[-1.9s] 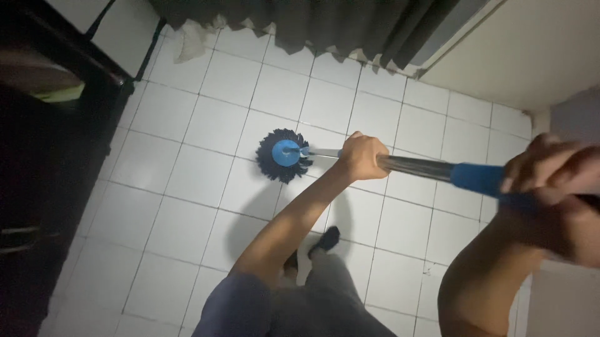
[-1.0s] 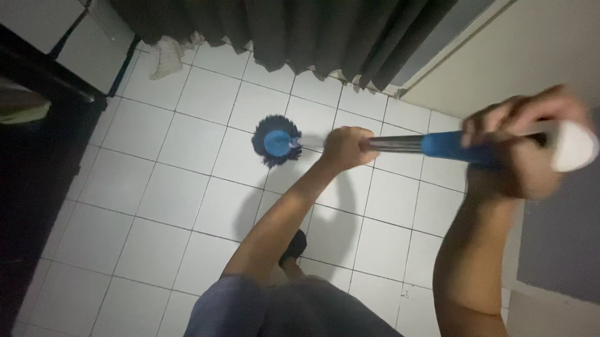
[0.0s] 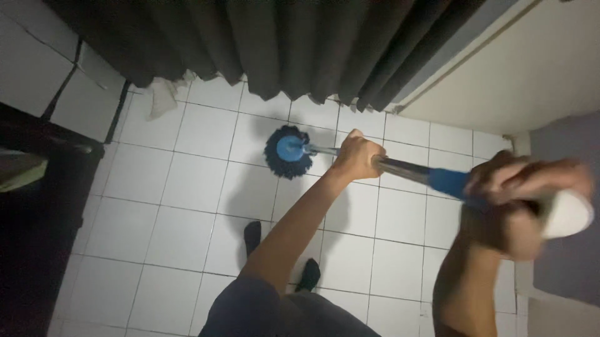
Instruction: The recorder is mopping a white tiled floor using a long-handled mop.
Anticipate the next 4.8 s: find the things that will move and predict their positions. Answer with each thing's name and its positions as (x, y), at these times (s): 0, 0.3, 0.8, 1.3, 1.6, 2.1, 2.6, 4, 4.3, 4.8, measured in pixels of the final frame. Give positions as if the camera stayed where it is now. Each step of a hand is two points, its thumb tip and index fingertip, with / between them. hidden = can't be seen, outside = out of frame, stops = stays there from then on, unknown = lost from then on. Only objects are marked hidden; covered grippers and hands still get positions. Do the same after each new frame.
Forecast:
long-handled blue spin mop: (390, 166) (350, 138) (318, 107) (240, 86) (260, 90) (337, 102) (286, 89) (131, 87) (118, 84) (114, 121)
left hand: (378, 163)/(373, 165) (348, 142)/(345, 141) (319, 118)/(319, 120) (253, 100)/(247, 96) (271, 99)/(263, 92) (345, 112)/(341, 112) (296, 106)/(293, 102) (162, 90)/(154, 96) (157, 91)/(149, 92) (148, 129)/(143, 134)
right hand: (522, 217)/(524, 184) (388, 159)/(402, 161) (384, 122)/(388, 112) (263, 87)/(266, 76) (289, 96)/(292, 86) (388, 103)/(399, 85) (339, 94)/(338, 70) (100, 81)/(115, 84) (80, 60)/(119, 59) (130, 72)/(117, 62)

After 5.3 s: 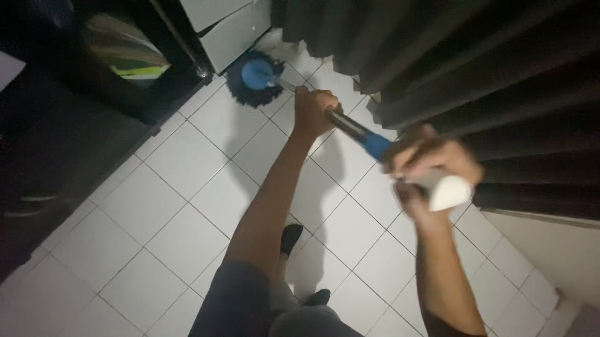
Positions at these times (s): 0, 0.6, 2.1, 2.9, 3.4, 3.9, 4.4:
long-handled blue spin mop: (341, 122) (316, 130) (414, 143) (433, 177) (449, 165) (466, 167) (445, 200)
left hand: (342, 107)/(331, 114) (312, 121)/(302, 129) (394, 133)/(390, 133) (412, 177)/(407, 172) (434, 157)/(429, 149) (457, 169)/(447, 159) (426, 193)/(415, 198)
right hand: (394, 169)/(409, 168) (423, 177)/(419, 155) (493, 198)/(510, 191) outside (523, 243)/(551, 235) unknown

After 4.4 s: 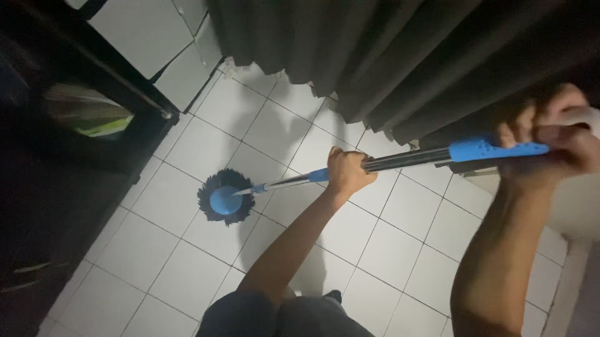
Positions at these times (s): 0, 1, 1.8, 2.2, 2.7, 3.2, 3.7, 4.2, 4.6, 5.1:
long-handled blue spin mop: (382, 164) (447, 189) (342, 228) (248, 211) (215, 215) (175, 218) (164, 218) (144, 247) (90, 290) (127, 265)
left hand: (373, 164)/(364, 171) (425, 180)/(418, 183) (331, 198)/(322, 202) (256, 184)/(247, 186) (232, 185)/(225, 189) (203, 184)/(193, 196) (191, 185)/(184, 194) (170, 212)/(169, 224) (134, 248)/(129, 255) (161, 231)/(153, 241)
right hand: (572, 134)/(541, 136) outside (443, 281)/(451, 263) (277, 258)/(289, 255) (267, 264)/(260, 234) (194, 265)/(191, 260) (170, 271)/(178, 267) (162, 266)/(149, 253) outside (144, 291)/(130, 283)

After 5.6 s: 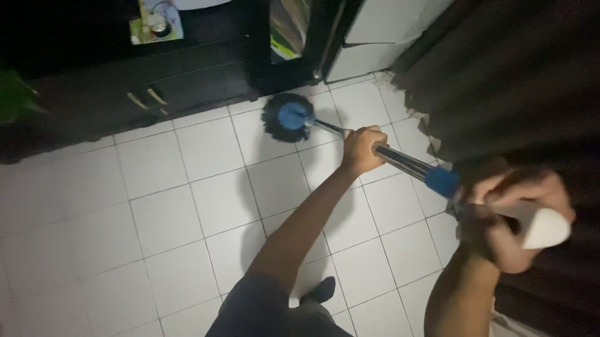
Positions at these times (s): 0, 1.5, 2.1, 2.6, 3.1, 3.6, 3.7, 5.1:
long-handled blue spin mop: (390, 155) (354, 170) (443, 208) (441, 221) (397, 223) (490, 238) (492, 236) (430, 273)
left hand: (386, 151)/(377, 151) (352, 158)/(339, 165) (435, 186)/(419, 187) (416, 202)/(402, 207) (372, 205)/(367, 209) (463, 215)/(455, 213) (467, 214)/(460, 213) (399, 244)/(391, 247)
right hand: (489, 209)/(500, 195) (484, 213)/(486, 202) (505, 257)/(521, 265) outside (541, 271)/(543, 266) outside (595, 294)/outside outside

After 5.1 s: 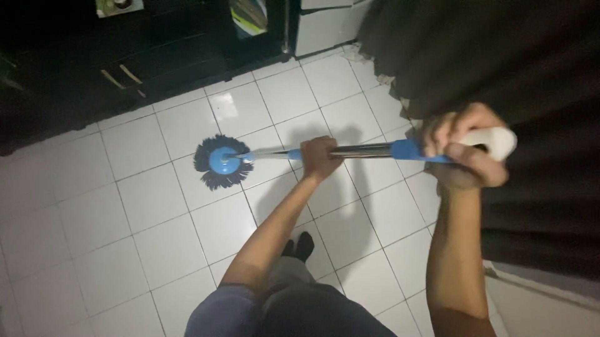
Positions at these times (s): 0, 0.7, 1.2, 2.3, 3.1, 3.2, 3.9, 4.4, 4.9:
long-handled blue spin mop: (349, 152) (406, 172) (395, 188) (481, 249) (453, 253) (432, 255) (427, 254) (481, 245) (490, 245)
left hand: (340, 155)/(332, 158) (403, 169)/(397, 167) (390, 189)/(373, 191) (458, 226)/(442, 226) (438, 233)/(420, 240) (416, 233)/(401, 241) (400, 230)/(392, 235) (459, 221)/(449, 218) (470, 229)/(453, 232)
right hand: (458, 151)/(457, 143) (460, 198)/(477, 202) (561, 216)/(569, 196) outside outside outside outside outside outside

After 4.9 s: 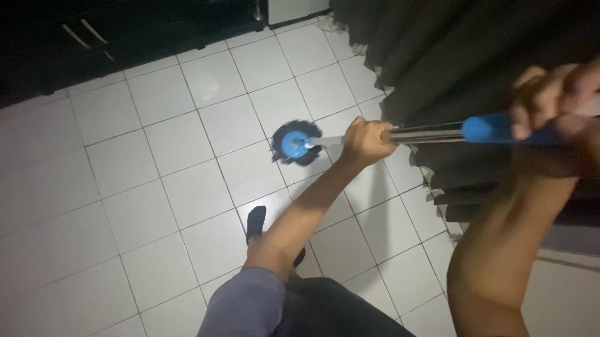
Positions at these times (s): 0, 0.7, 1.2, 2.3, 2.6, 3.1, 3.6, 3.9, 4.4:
long-handled blue spin mop: (403, 136) (337, 170) (418, 178) (312, 212) (295, 237) (400, 295) (429, 328) (442, 327) (373, 312)
left hand: (396, 137)/(382, 142) (326, 168)/(316, 176) (409, 172)/(392, 172) (309, 205)/(299, 211) (294, 220)/(283, 231) (387, 265)/(373, 260) (416, 280)/(414, 277) (418, 280)/(409, 282) (349, 282)/(346, 283)
right hand: (571, 110)/(558, 118) (454, 163)/(450, 157) (567, 215)/(577, 203) (454, 219)/(442, 204) (413, 255)/(405, 251) outside outside outside outside

